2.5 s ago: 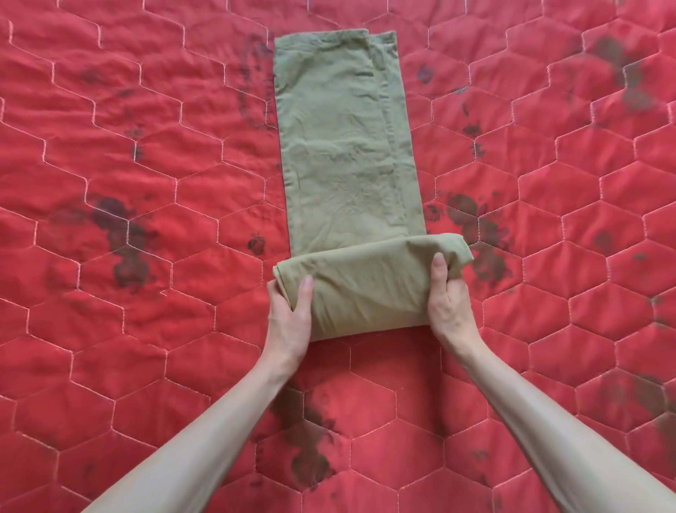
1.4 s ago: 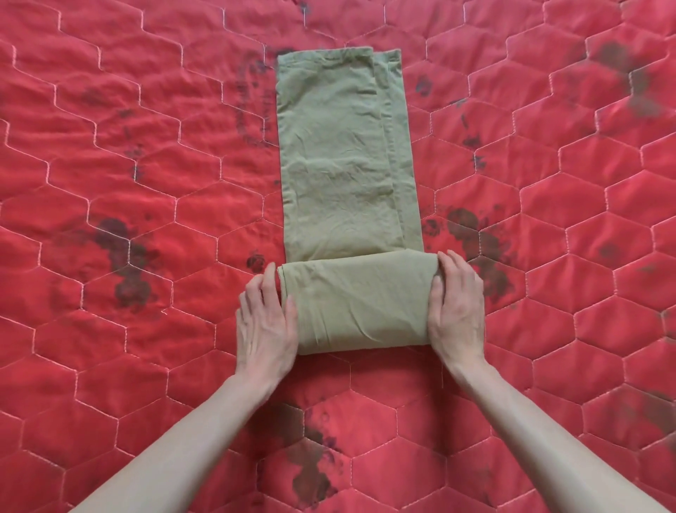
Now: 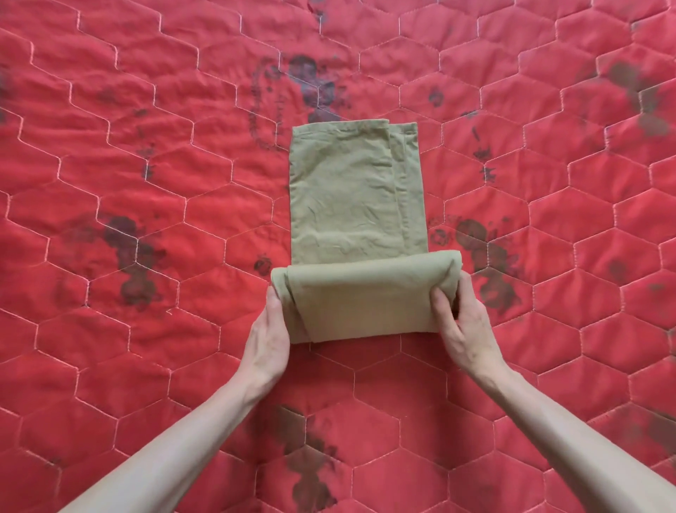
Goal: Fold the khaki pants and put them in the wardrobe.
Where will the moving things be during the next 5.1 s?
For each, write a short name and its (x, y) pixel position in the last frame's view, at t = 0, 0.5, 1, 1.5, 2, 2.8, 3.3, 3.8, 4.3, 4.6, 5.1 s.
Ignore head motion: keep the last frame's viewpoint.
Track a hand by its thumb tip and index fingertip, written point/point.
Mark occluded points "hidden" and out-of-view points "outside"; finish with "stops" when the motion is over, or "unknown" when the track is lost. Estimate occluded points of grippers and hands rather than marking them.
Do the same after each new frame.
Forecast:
khaki pants: (362, 243) (364, 238) (365, 237) (364, 252) (363, 225) (359, 218) (352, 231) hidden hidden hidden hidden
left hand: (271, 288)/(281, 284) (305, 274)/(284, 260) (272, 290)/(311, 259) (287, 302)/(311, 256) (285, 220)/(297, 216) (315, 206)/(292, 215) (280, 221)/(278, 208) unknown
right hand: (436, 292)/(438, 278) (435, 280)/(453, 252) (458, 290)/(426, 258) (448, 293)/(424, 256) (445, 231)/(421, 250) (393, 194)/(400, 206) (402, 216)/(405, 202) unknown

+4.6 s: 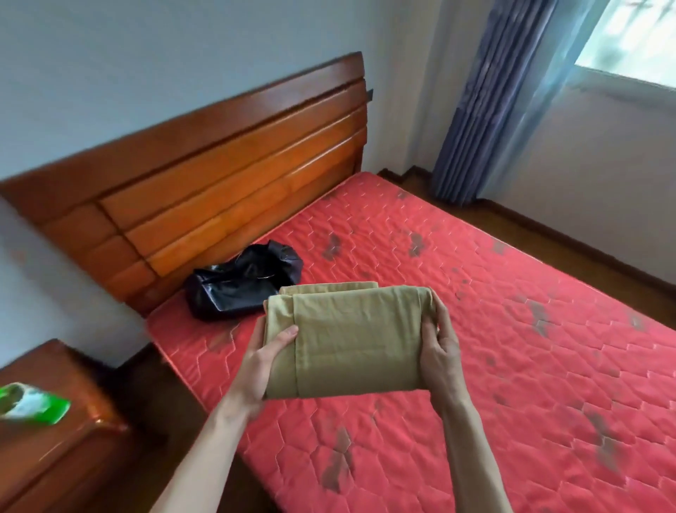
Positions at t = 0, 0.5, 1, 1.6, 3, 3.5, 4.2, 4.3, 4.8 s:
khaki pants: (349, 341) (138, 355) outside outside hidden hidden hidden hidden hidden
left hand: (297, 328)/(290, 307) (41, 371)/(52, 352) outside outside unknown
right hand: (424, 312)/(426, 287) (180, 307)/(206, 269) outside outside unknown

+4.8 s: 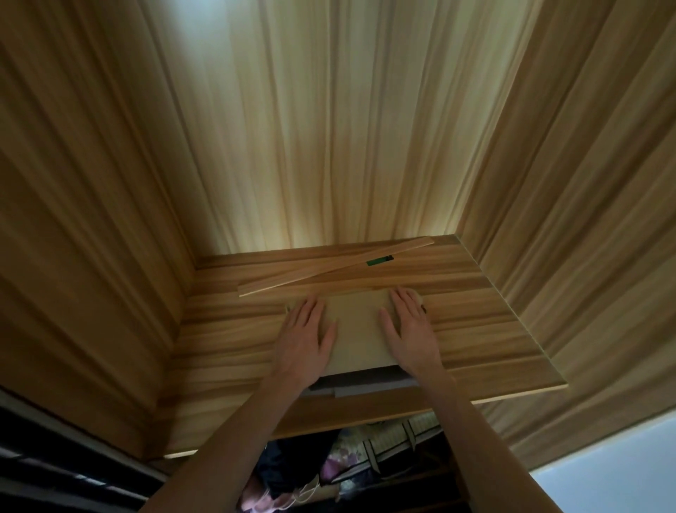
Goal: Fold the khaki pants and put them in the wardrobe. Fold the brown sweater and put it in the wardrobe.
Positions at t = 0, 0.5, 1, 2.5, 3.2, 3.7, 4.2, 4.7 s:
left hand: (335, 319)/(320, 296) (334, 324)/(318, 298) (231, 389)/(210, 342) unknown
right hand: (384, 308)/(395, 290) (384, 310)/(394, 291) (316, 357)/(331, 313) unknown

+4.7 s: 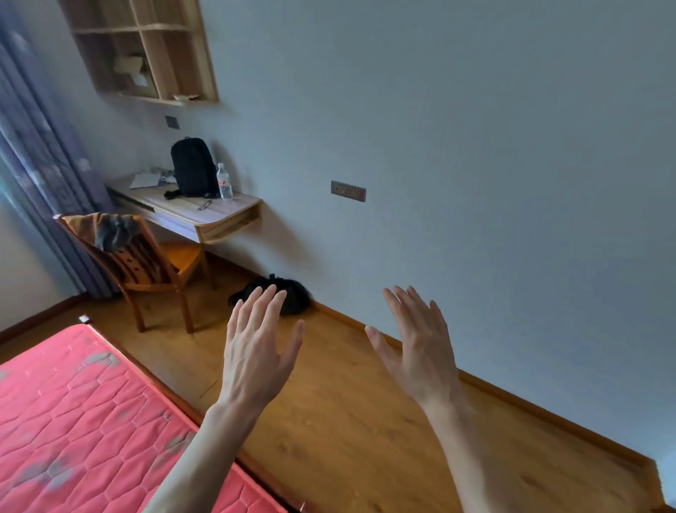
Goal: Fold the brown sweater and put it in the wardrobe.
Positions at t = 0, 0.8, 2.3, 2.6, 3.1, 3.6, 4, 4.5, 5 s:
brown sweater: (111, 238) (111, 238) (111, 238) (111, 238) (111, 238) (111, 238) (111, 239) (99, 228) (109, 196)
left hand: (299, 321)/(281, 292) (255, 233)/(233, 221) (130, 185)/(114, 185) (117, 194)/(102, 195) (93, 214)/(80, 208) (102, 232)/(93, 228) (104, 236)/(98, 233) (76, 219)/(75, 219) (61, 174)/(64, 180)
right hand: (372, 324)/(388, 289) (305, 212)/(302, 197) (155, 176)/(154, 164) (141, 185)/(138, 174) (114, 196)/(114, 185) (116, 224)/(118, 211) (133, 234)/(121, 217) (125, 214)/(121, 211) (102, 163)/(102, 169)

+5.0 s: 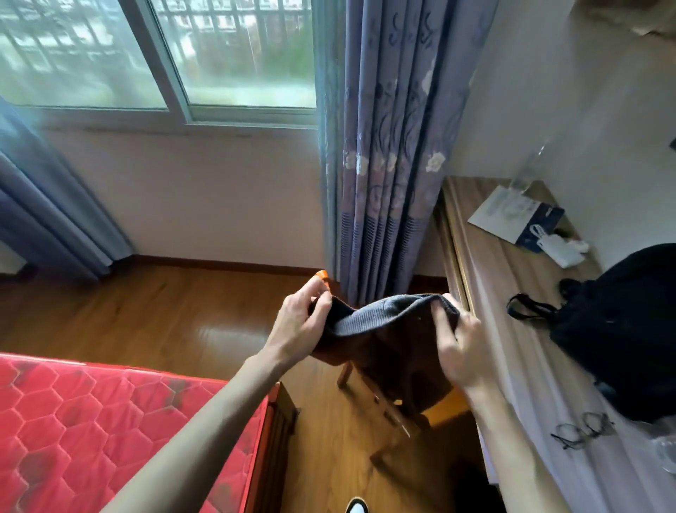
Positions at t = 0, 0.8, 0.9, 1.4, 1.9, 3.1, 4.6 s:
brown sweater: (393, 349) (232, 366) (184, 401) outside outside outside outside
left hand: (328, 292)/(325, 306) outside outside unknown
right hand: (435, 302)/(421, 316) (138, 245)/(148, 281) (20, 283)/(49, 318) unknown

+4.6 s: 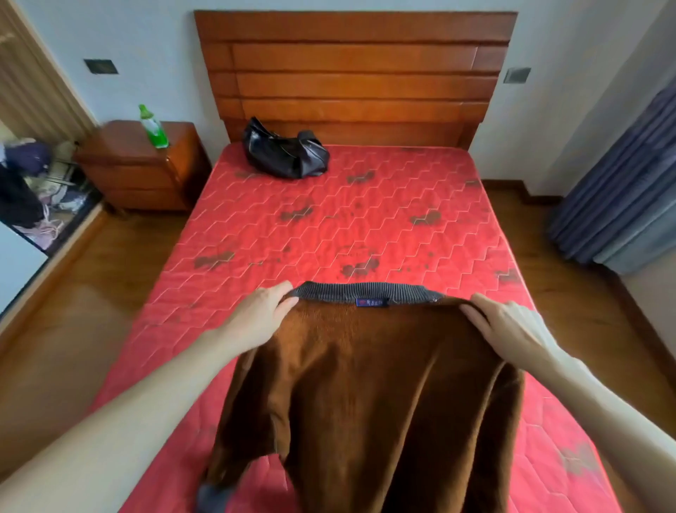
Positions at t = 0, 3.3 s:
brown sweater: (370, 402) (383, 355)
left hand: (297, 298)/(292, 305) (462, 353)/(462, 349)
right hand: (460, 307)/(476, 314) (551, 364)/(567, 366)

